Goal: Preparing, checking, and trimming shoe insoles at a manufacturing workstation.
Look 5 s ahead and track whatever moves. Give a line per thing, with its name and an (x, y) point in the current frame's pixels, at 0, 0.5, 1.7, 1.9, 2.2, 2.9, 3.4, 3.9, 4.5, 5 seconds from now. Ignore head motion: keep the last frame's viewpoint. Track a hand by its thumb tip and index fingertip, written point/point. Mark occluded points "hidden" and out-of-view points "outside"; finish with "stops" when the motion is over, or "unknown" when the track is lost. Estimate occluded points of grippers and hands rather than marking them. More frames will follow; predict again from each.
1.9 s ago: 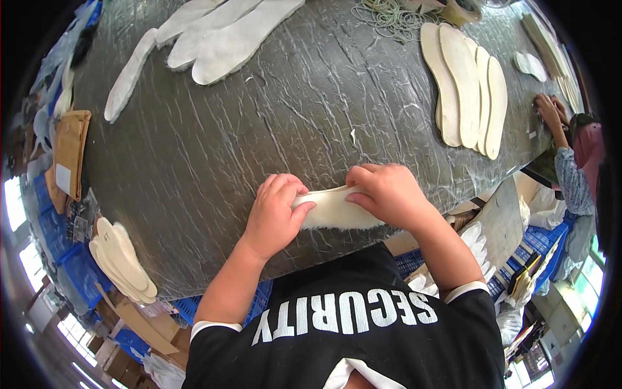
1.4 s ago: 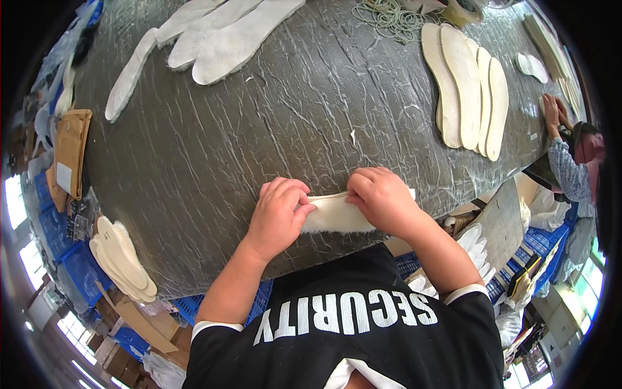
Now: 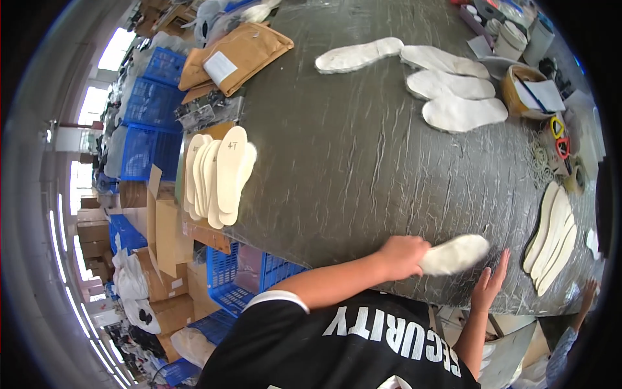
fur-lined insole with beige backing: (447, 257) (244, 164) stops
white fur insole liner: (358, 55) (358, 55) (488, 274) (515, 307) (536, 331) (536, 331) (536, 331) (536, 331) hidden hidden
beige insole marked 41: (552, 233) (552, 233) (552, 233) (552, 233) (551, 233) (592, 222) (526, 295) (467, 282) (483, 286) (484, 286)
left hand: (417, 270)/(421, 249) (289, 167)/(289, 158) (449, 229)/(449, 226) (499, 239)/(495, 236) (529, 249)/(526, 231) (585, 215)/(586, 213) (471, 262)/(496, 268) (411, 284)/(435, 263) (426, 275)/(462, 247) (428, 272)/(462, 247)
right hand: (483, 267)/(501, 251) (434, 238)/(441, 226) (472, 267)/(480, 264) (476, 280)/(479, 277) (476, 287)/(480, 289) (505, 265)/(517, 257) (520, 298)/(516, 269) (483, 298)/(486, 280) (472, 294)/(472, 278) (473, 294)/(473, 277)

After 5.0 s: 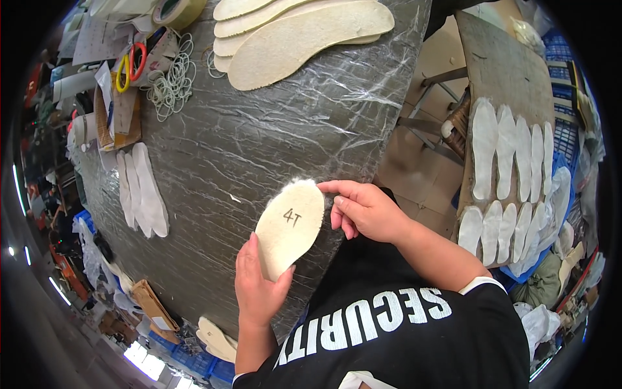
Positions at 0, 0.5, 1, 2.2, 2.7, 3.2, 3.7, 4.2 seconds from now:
white fur insole liner: hidden hidden hidden (234, 280) (247, 273) (245, 275) (237, 274) hidden
beige insole marked 41: (288, 231) (292, 229) (297, 232) (284, 253) (272, 258) (281, 251) (293, 240) (317, 226)
left hand: (286, 268)/(253, 235) (293, 267)/(256, 231) (299, 266)/(260, 230) (280, 268)/(284, 265) (274, 269)/(280, 264) (272, 273)/(277, 269) (271, 277)/(274, 273) (312, 274)/(279, 256)
right hand: (335, 200)/(315, 191) (339, 202)/(321, 188) (315, 246)/(272, 215) (279, 263)/(270, 262) (277, 251)/(273, 249) (280, 249)/(275, 246) (285, 245)/(266, 234) (300, 240)/(277, 227)

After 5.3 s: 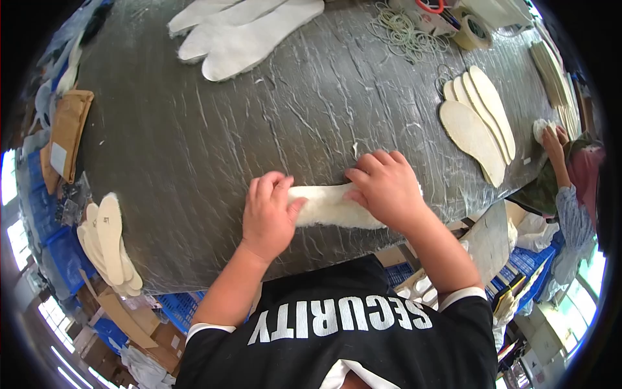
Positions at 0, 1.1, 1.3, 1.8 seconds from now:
white fur insole liner: (259, 41) (259, 41) (256, 39) (348, 171)
left hand: (307, 208)/(296, 181) (158, 213)/(156, 203) (215, 77)/(210, 71) (330, 205)/(335, 196)
right hand: (348, 210)/(355, 187) (321, 200)/(320, 190) (291, 202)/(288, 198) (384, 195)/(387, 180)

